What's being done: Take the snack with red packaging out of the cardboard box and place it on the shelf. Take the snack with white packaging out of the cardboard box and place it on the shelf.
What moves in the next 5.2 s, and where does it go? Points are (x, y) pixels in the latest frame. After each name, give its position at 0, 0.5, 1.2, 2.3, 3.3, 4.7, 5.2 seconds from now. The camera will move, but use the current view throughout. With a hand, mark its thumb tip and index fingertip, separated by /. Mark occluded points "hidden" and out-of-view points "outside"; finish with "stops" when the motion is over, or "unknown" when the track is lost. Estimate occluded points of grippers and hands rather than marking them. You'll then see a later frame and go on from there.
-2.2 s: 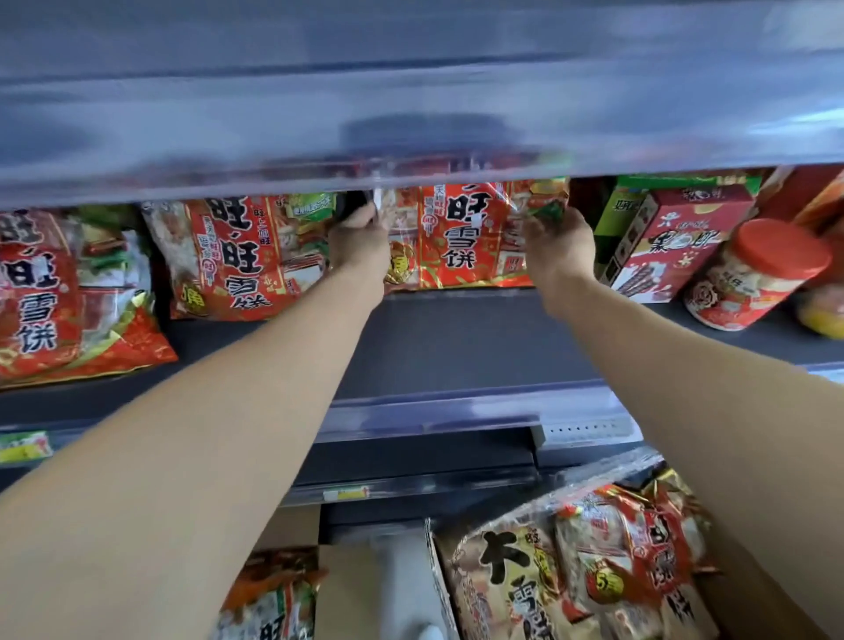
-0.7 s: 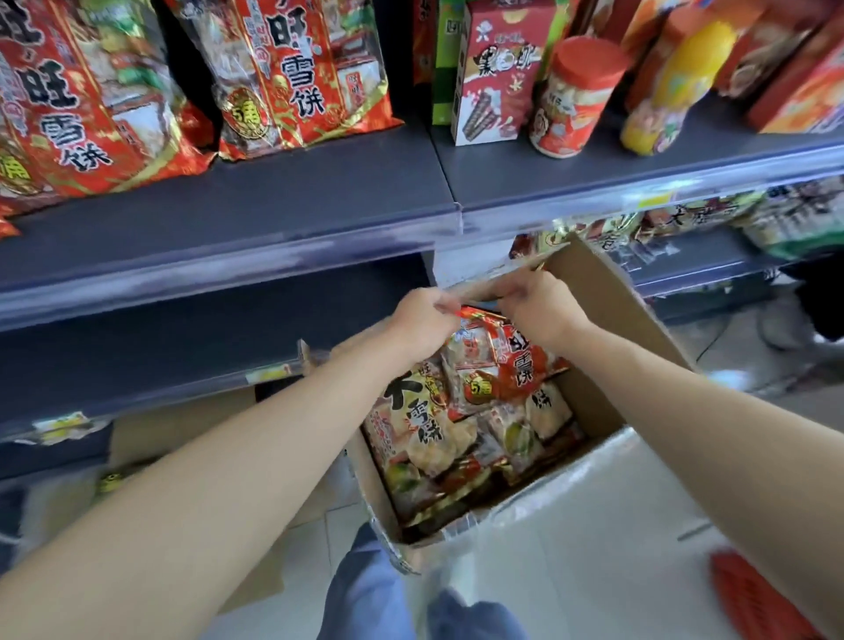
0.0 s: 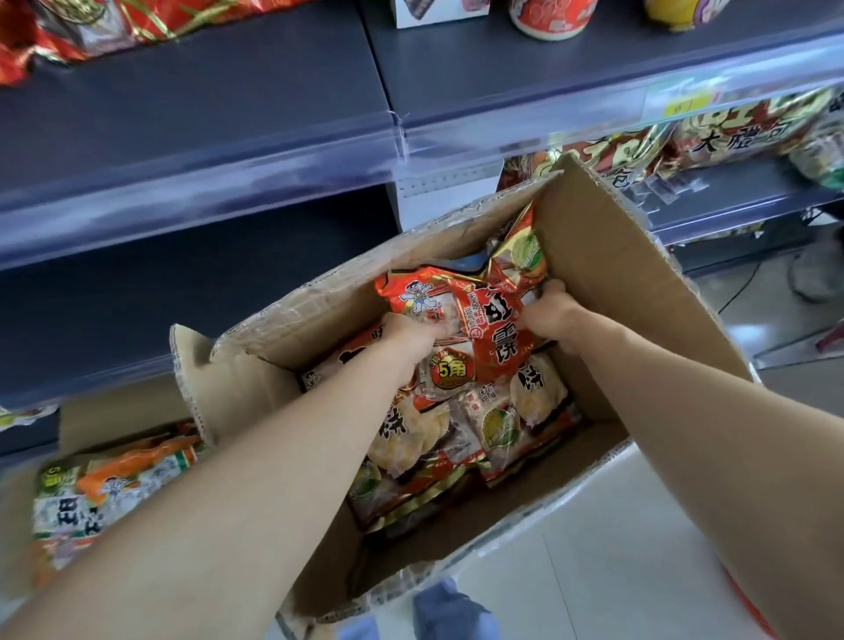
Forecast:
red rice cracker bag: (477, 321) (476, 335) (331, 169) outside outside outside outside
large white rice cracker bag: (402, 438) (402, 438) (402, 438) (402, 438) (402, 438) (385, 406) (381, 410)
left hand: (459, 321)/(413, 318) (463, 333)/(421, 329) (155, 124)/(49, 66) outside outside (357, 400)/(333, 385) (352, 404)/(350, 404)
right hand: (523, 326)/(543, 297) (512, 316)/(539, 293) (396, 116)/(451, 122) outside (152, 65)/outside (413, 394)/(426, 369) (380, 406)/(414, 369)

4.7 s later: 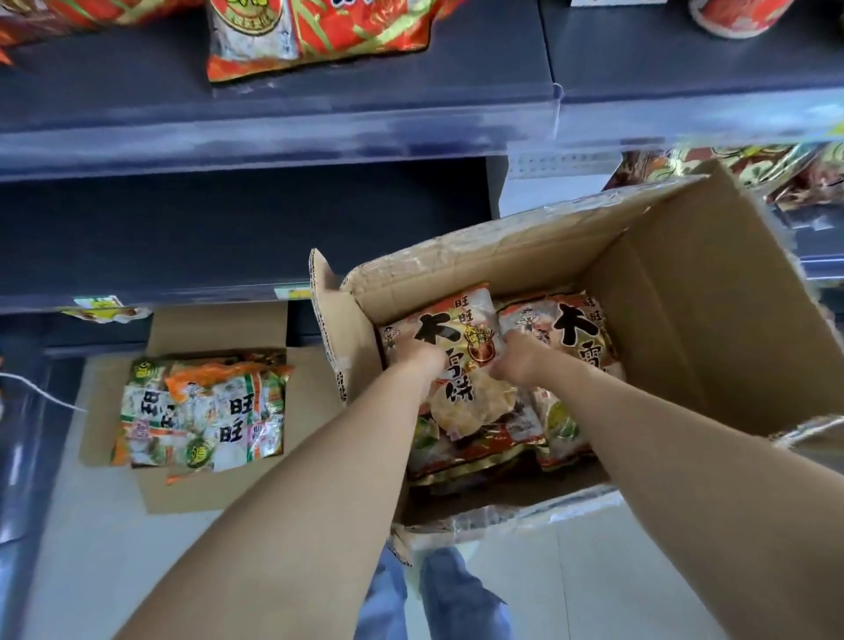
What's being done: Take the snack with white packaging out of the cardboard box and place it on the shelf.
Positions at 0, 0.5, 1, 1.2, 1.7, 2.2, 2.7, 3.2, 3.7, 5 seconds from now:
large white rice cracker bag: (455, 373) (448, 376) (530, 352) (552, 354) (568, 277) (200, 115) hidden hidden hidden hidden
left hand: (436, 359)/(412, 342) (428, 363)/(423, 364) (536, 344)/(474, 360) (530, 371)/(467, 349) (537, 308)/(471, 251) (65, 191)/(121, 133) unknown
right hand: (492, 365)/(505, 346) (457, 370)/(490, 345) (560, 365)/(543, 349) (603, 390)/(599, 358) (638, 330)/(649, 297) (270, 182)/(339, 67) unknown

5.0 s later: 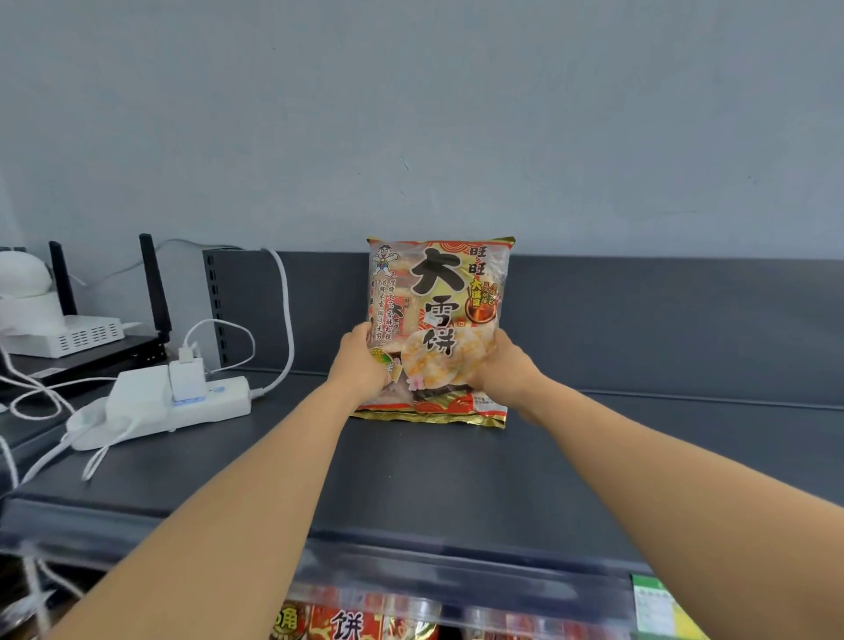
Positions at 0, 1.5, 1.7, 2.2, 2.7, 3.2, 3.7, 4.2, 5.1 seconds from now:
large white rice cracker bag: (435, 330) hidden hidden hidden hidden hidden hidden (478, 336) (478, 336)
large white rice cracker bag: outside outside outside outside outside outside outside outside (685, 317)

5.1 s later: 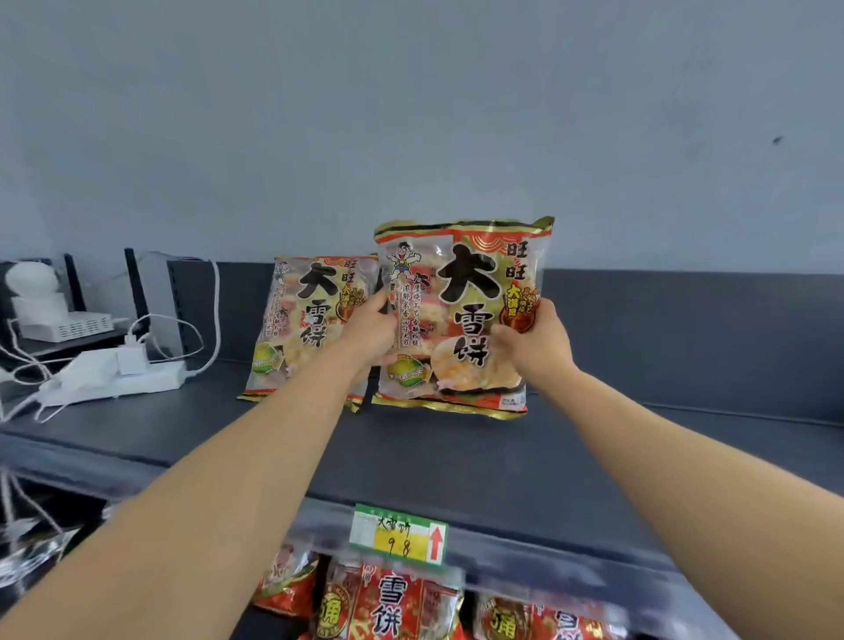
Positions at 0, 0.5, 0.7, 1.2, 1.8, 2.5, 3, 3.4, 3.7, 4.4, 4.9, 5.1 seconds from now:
large white rice cracker bag: (458, 317) (446, 328) (444, 327) (433, 320) stops
large white rice cracker bag: outside outside outside outside outside outside outside outside outside outside (669, 394) (626, 343)
left hand: (401, 316)/(400, 281) (406, 332)/(399, 300) (401, 333)/(397, 303) (487, 398)/(509, 381) unknown
right hand: (493, 321)/(517, 306) (489, 356)/(493, 325) (495, 357)/(508, 324) (555, 427)/(546, 393) unknown

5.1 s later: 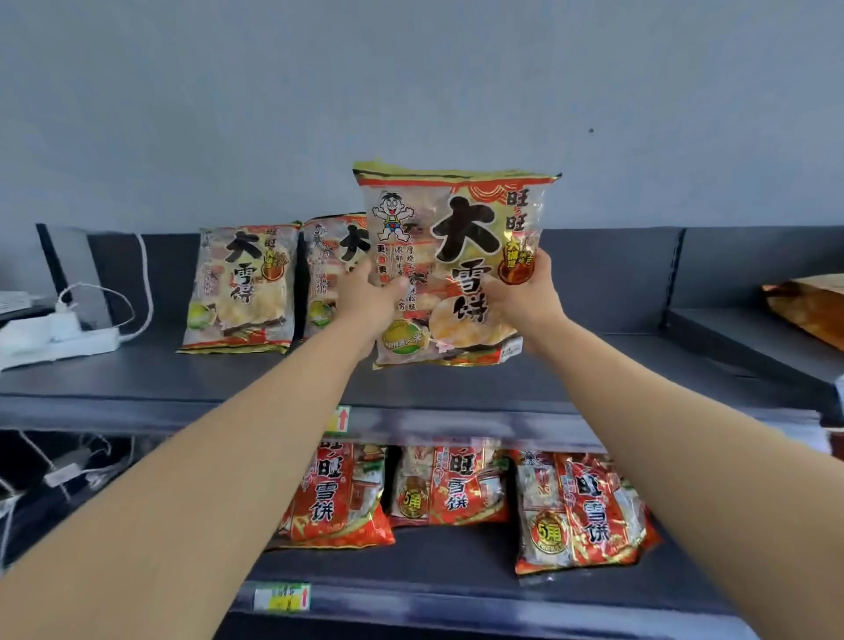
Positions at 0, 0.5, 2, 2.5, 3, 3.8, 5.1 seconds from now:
large white rice cracker bag: (452, 268) (475, 271) (464, 269) stops
large white rice cracker bag: outside outside outside outside outside outside (730, 484)
left hand: (406, 276)/(378, 249) (438, 276)/(416, 260) (660, 521)/(667, 501) outside outside outside (623, 483)/(559, 402)
right hand: (478, 272)/(519, 246) (488, 272)/(521, 255) (751, 518)/(707, 500) outside outside outside (799, 493)/(806, 431)

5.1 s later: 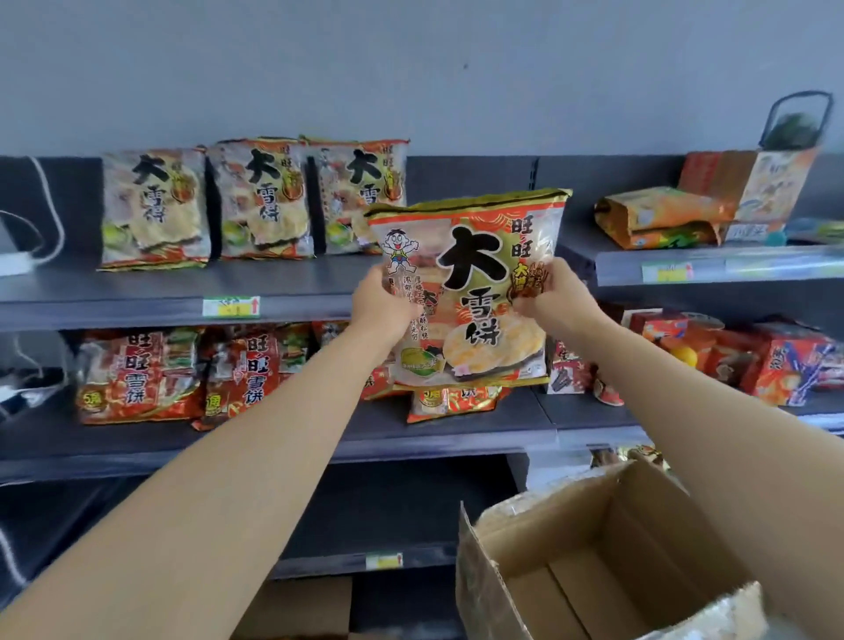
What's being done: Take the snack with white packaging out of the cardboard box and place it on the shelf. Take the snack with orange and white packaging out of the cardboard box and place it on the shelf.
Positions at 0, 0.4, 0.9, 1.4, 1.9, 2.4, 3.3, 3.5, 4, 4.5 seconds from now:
large white rice cracker bag: (471, 293) (433, 181) (461, 195) (459, 198) (459, 200) (456, 204) (438, 203) (438, 203) (438, 203) hidden
left hand: (423, 305)/(393, 265) (384, 199)/(352, 158) (426, 207)/(407, 176) (428, 216)/(413, 205) (428, 213)/(418, 212) (429, 215)/(416, 216) (405, 237)/(407, 228) (387, 272)/(391, 261) (278, 454)/(287, 439) (189, 615)/(194, 607)
right hand: (513, 299)/(528, 269) (472, 190)/(486, 163) (487, 198)/(496, 181) (482, 203)/(491, 192) (478, 204)/(496, 200) (483, 212)/(495, 208) (449, 234)/(453, 227) (418, 270)/(422, 259) (321, 452)/(325, 444) (268, 596)/(269, 594)

